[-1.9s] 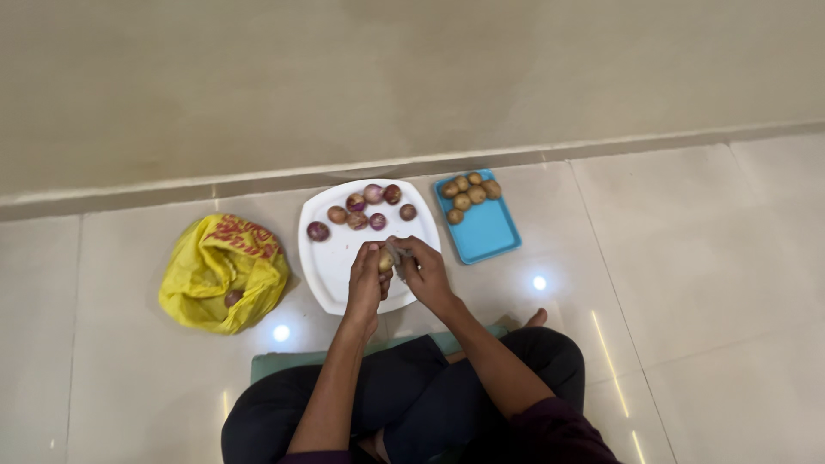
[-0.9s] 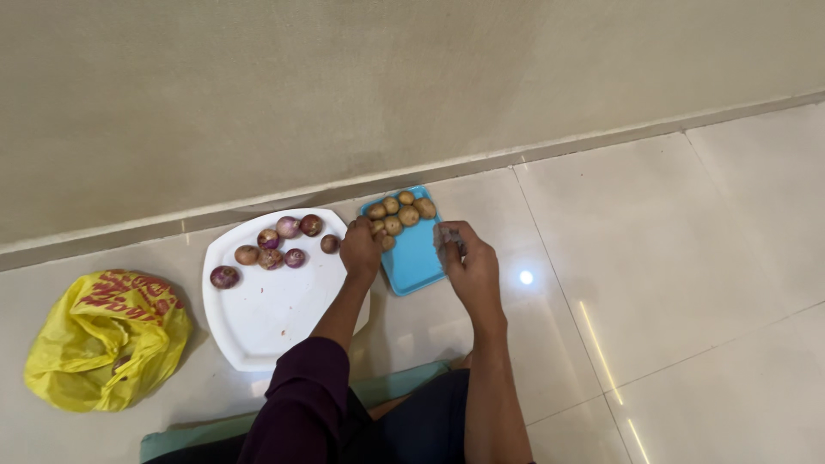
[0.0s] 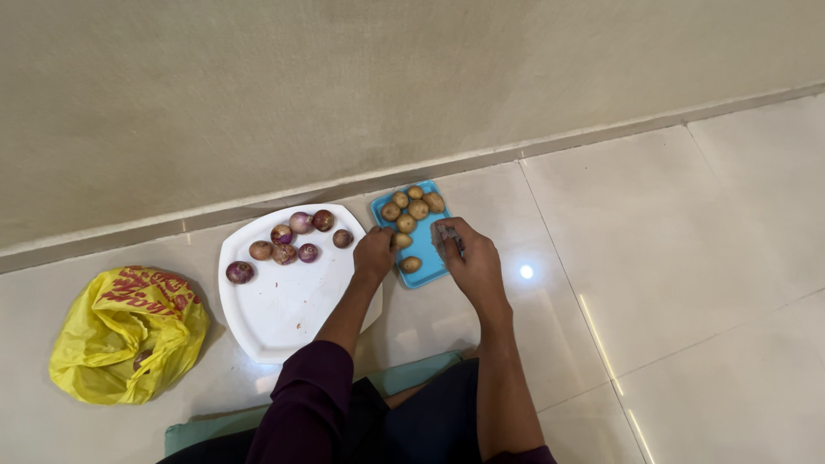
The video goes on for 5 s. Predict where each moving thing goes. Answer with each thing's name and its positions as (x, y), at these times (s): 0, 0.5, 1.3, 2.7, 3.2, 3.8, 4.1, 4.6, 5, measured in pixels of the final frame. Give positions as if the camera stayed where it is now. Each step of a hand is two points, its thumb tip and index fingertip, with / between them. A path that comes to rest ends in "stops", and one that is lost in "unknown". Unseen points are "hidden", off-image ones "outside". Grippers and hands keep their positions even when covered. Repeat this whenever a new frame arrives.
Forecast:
small brown potato: (410, 264) (410, 257) (409, 234) stops
round brown potato: hidden hidden hidden hidden hidden (248, 299) (286, 301) (287, 305) (293, 299)
grey scrubbing cloth: (449, 237) (451, 235) (446, 239) (302, 312) (300, 316) (319, 295) (291, 313) (294, 318) (310, 302)
yellow plastic bag with red print: (129, 335) (129, 335) (129, 335) (105, 337) (114, 333) (36, 383) stops
left hand: (397, 247)/(392, 237) (401, 266)/(404, 257) (381, 255)/(373, 234) (35, 329)/(9, 329) (104, 324)/(82, 310) (258, 316)/(245, 278) (296, 318)/(286, 286) (297, 322)/(283, 286) (295, 306)/(294, 286)
right hand: (446, 236)/(440, 223) (450, 234)/(443, 222) (444, 237)/(436, 225) (305, 311)/(295, 299) (304, 315)/(292, 303) (319, 287)/(307, 273) (309, 312)/(288, 299) (313, 317)/(287, 308) (317, 297)/(298, 286)

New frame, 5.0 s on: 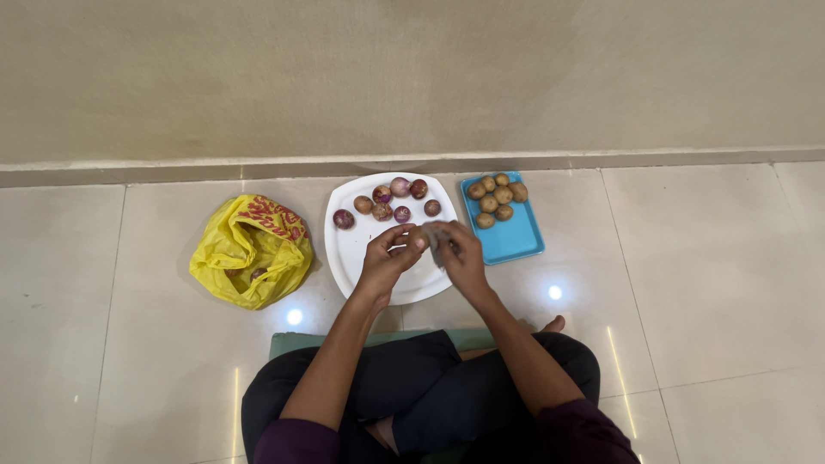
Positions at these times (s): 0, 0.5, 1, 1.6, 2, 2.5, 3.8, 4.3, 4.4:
grey scrubbing cloth: (436, 241) (417, 250) (431, 241) (432, 239) (420, 252) (441, 246) (418, 253) (430, 242) (417, 246)
left hand: (422, 243)/(417, 229) (403, 231)/(424, 236) (398, 231)/(418, 235) (409, 229)/(422, 245) (399, 228)/(422, 252) (417, 234)/(432, 234) (401, 226)/(417, 241) (406, 222)/(421, 230) (402, 216)/(415, 224)
right hand: (441, 239)/(429, 226) (432, 256)/(420, 245) (436, 247)/(430, 240) (435, 249)/(427, 239) (432, 258)/(420, 244) (443, 241)/(439, 235) (433, 254)/(421, 246) stops

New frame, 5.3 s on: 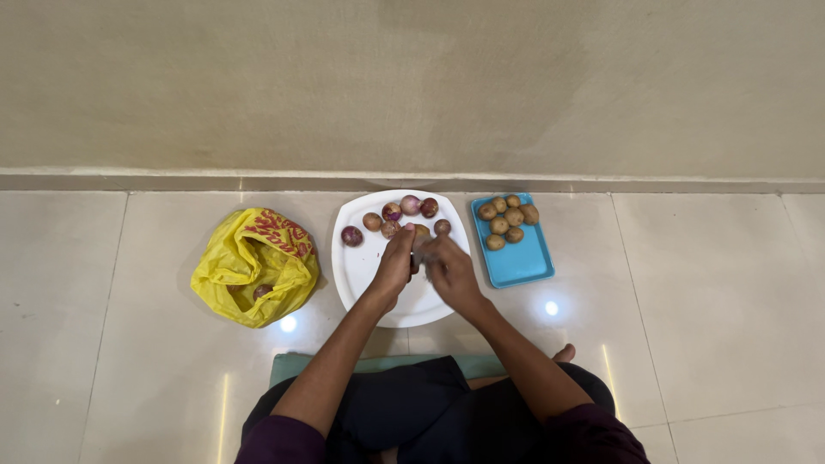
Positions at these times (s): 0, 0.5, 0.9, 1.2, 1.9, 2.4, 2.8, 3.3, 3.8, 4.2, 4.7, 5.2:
round brown potato: (420, 236) (426, 241) (417, 243) (419, 247) (421, 248) (424, 241) (418, 246) (417, 240) (422, 251) (416, 248) (467, 241) (495, 225)
grey scrubbing cloth: (425, 254) (445, 252) (436, 247) (429, 253) (436, 243) (431, 259) (433, 244) (422, 254) (439, 249) (420, 265) (523, 259) (600, 315)
left hand: (409, 228)/(424, 241) (439, 257)/(426, 221) (430, 257)/(419, 230) (422, 263)/(418, 233) (423, 262)/(420, 236) (414, 233)/(424, 237) (410, 230)/(425, 247) (404, 230)/(422, 240) (411, 232)/(422, 252) (402, 233)/(423, 261) (474, 238)/(468, 233) (492, 239)/(491, 210)
right hand: (434, 253)/(426, 247) (449, 246)/(440, 239) (447, 252)/(436, 240) (439, 255)/(431, 246) (444, 250)/(432, 237) (438, 258)/(430, 245) (440, 253)/(432, 242) (433, 259)/(423, 249) (442, 251)/(436, 241) (431, 269)/(420, 253) (522, 262)/(520, 255) (614, 304)/(625, 291)

